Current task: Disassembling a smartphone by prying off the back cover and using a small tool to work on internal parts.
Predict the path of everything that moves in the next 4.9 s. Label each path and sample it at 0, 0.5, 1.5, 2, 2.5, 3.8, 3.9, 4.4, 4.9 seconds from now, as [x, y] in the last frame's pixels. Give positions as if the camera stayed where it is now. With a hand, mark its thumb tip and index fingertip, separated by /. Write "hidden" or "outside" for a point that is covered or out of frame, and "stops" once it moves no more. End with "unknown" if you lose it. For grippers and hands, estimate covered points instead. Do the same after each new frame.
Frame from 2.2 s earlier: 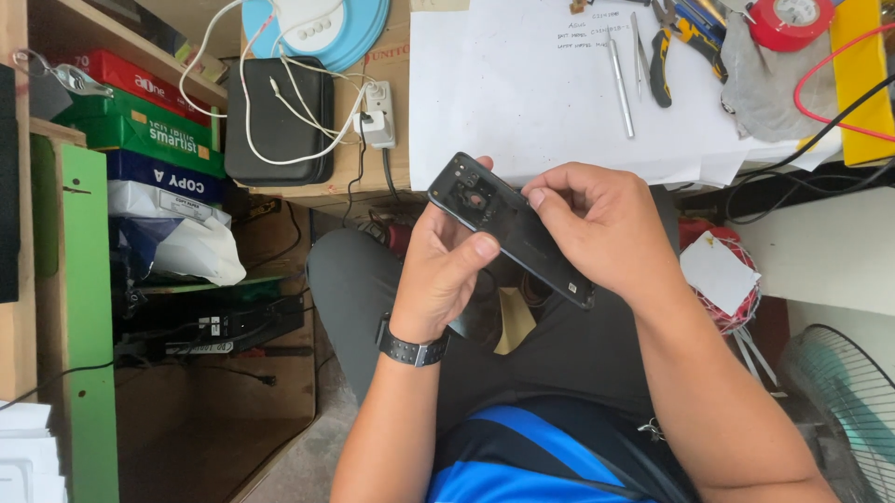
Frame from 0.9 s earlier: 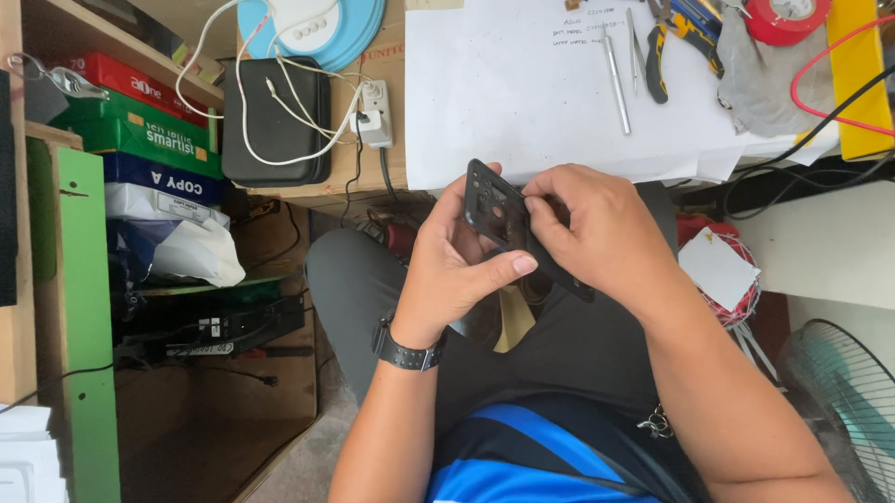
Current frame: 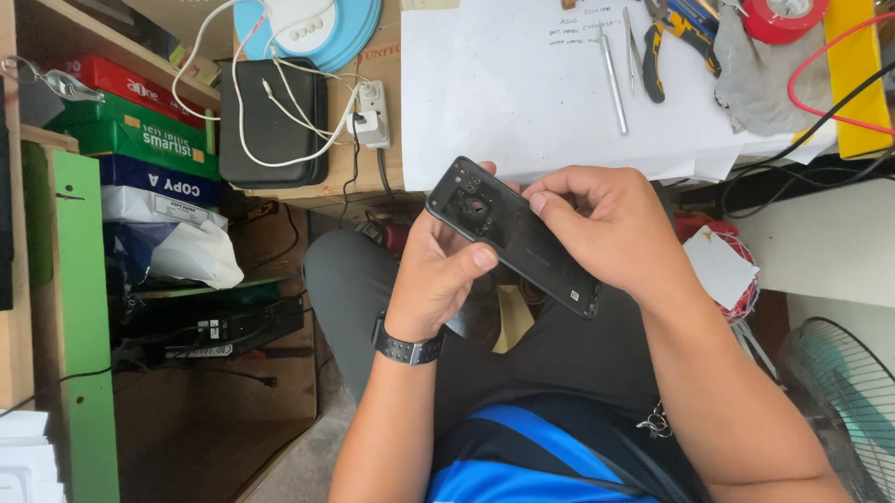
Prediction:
black smartphone back housing: [515, 235] [518, 215] [536, 206] [535, 203] [534, 203] [535, 189] [538, 188] [538, 195] [542, 168]
left hand: [503, 256]/[488, 168] [496, 226]/[496, 152] [545, 237]/[513, 151] [540, 228]/[512, 140] [525, 242]/[512, 138] [534, 214]/[515, 126] [538, 222]/[521, 128] [541, 234]/[532, 129] [540, 197]/[523, 108]
right hand: [539, 196]/[524, 199] [545, 174]/[528, 182] [554, 173]/[548, 178] [557, 164]/[549, 171] [562, 159]/[556, 163] [560, 159]/[553, 161] [560, 159]/[557, 161] [564, 166]/[563, 170] [575, 131]/[562, 134]

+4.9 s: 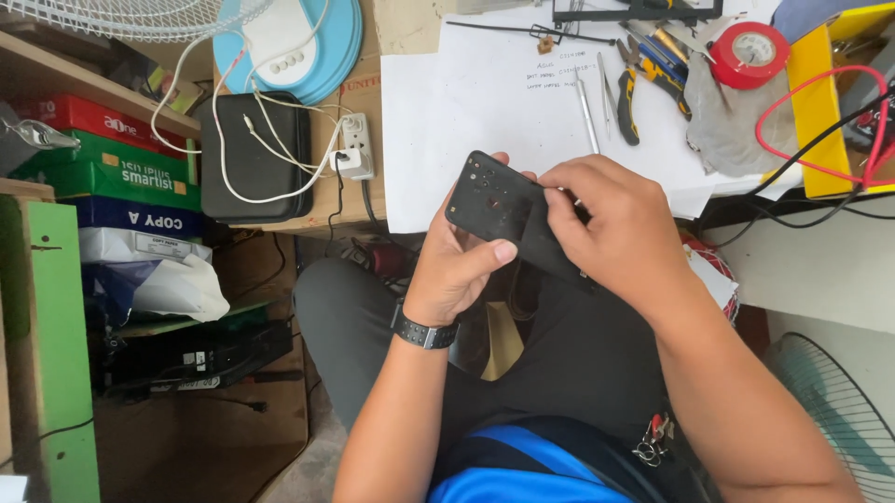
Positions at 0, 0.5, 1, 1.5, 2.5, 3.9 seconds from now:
left hand: [522, 250]/[504, 159] [519, 218]/[509, 170] [519, 215]/[509, 169] [514, 220]/[503, 172] [510, 227]/[497, 176] [512, 236]/[501, 176]
right hand: [554, 184]/[542, 186] [553, 186]/[548, 185] [546, 188]/[549, 191] [555, 196]/[549, 189] [533, 203]/[533, 205] [549, 195]/[548, 195]

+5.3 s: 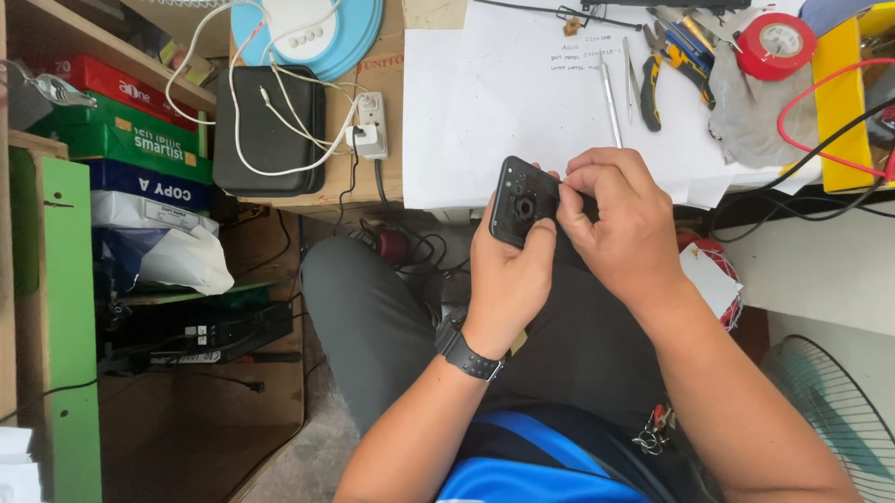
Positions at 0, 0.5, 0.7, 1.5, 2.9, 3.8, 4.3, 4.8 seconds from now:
black smartphone back housing: [545, 212] [545, 213] [545, 215] [554, 219] [557, 220] [508, 187] [502, 165] [490, 178]
left hand: [544, 224]/[544, 170] [542, 223]/[541, 173] [542, 220]/[539, 169] [565, 256]/[541, 163] [575, 262]/[547, 167] [476, 176]/[462, 143] [533, 216]/[533, 167] [520, 218]/[520, 175]
right hand: [571, 180]/[574, 183] [570, 180]/[575, 184] [570, 181]/[574, 182] [579, 184]/[570, 188] [582, 185]/[577, 192] [546, 215]/[541, 195] [544, 208]/[538, 187] [532, 220]/[534, 198]

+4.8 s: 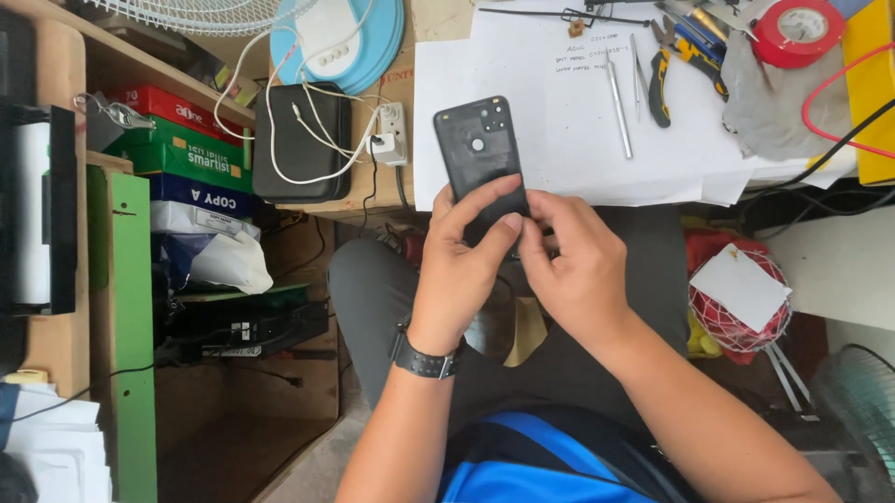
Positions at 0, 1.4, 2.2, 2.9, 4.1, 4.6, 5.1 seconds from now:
black smartphone back housing: [485, 179] [474, 195] [472, 194] [485, 196] [490, 200] stops
left hand: [515, 217]/[514, 176] [483, 219]/[481, 209] [487, 230]/[481, 213] [510, 237]/[502, 217] [523, 239]/[515, 213] stops
right hand: [529, 218]/[529, 198] [493, 261]/[489, 224] [494, 259]/[487, 224] [527, 220]/[512, 217] [526, 214]/[522, 222] stops

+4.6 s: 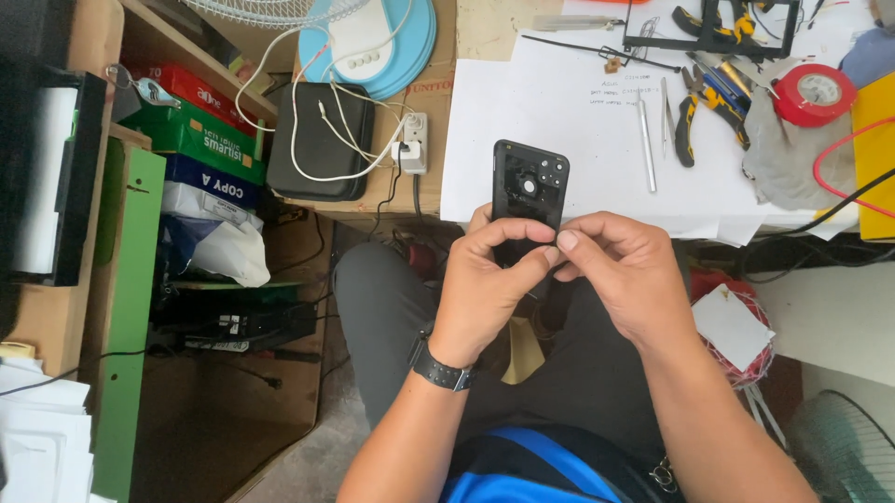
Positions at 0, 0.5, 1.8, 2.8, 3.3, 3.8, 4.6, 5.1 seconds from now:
black smartphone back housing: [527, 215] [526, 217] [528, 219] [520, 222] [520, 219] [521, 216] [539, 207] [559, 191]
left hand: [556, 258]/[552, 232] [557, 257]/[553, 233] [556, 251]/[552, 227] [547, 244]/[538, 221] [535, 253]/[545, 223] [538, 254]/[550, 217] [509, 269]/[538, 231] [549, 257]/[539, 222]
right hand: [559, 235]/[552, 240] [562, 235]/[556, 240] [564, 229]/[557, 237] [572, 245]/[563, 222] [563, 249]/[563, 217] [571, 248]/[578, 212] [578, 236]/[584, 203] [580, 221]/[588, 188]

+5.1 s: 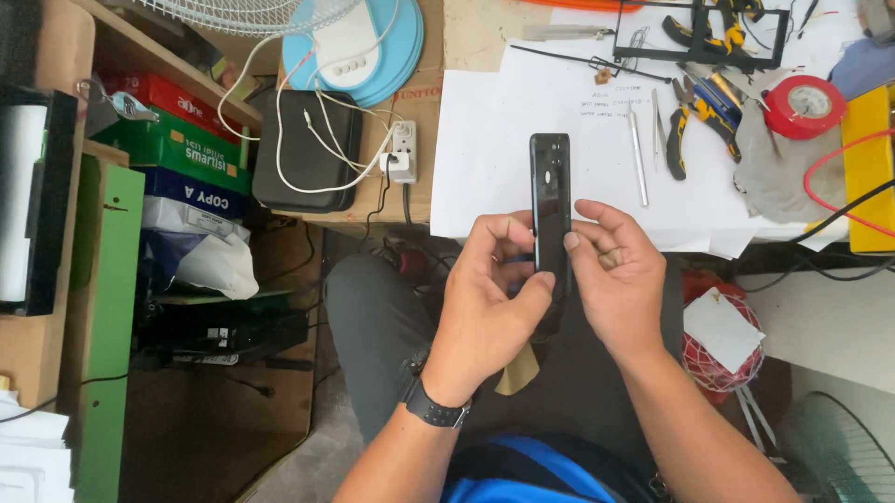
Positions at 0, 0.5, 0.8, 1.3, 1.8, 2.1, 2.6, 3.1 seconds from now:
black smartphone back housing: [551, 215] [543, 211] [548, 196] [548, 159] [514, 119] [490, 110] [491, 107] [498, 107]
left hand: [542, 282]/[530, 247] [522, 254]/[508, 223] [518, 233]/[509, 203] [487, 249]/[477, 224] [479, 254]/[479, 242] [469, 258]/[467, 246] [476, 259]/[474, 247] [521, 264]/[525, 298]
right hand: [572, 239]/[579, 206] [578, 234]/[583, 208] [583, 218]/[594, 189] [575, 175]/[587, 141] [543, 136]/[551, 105] [521, 121]/[527, 91] [530, 128]/[539, 111] [559, 144]/[550, 151]

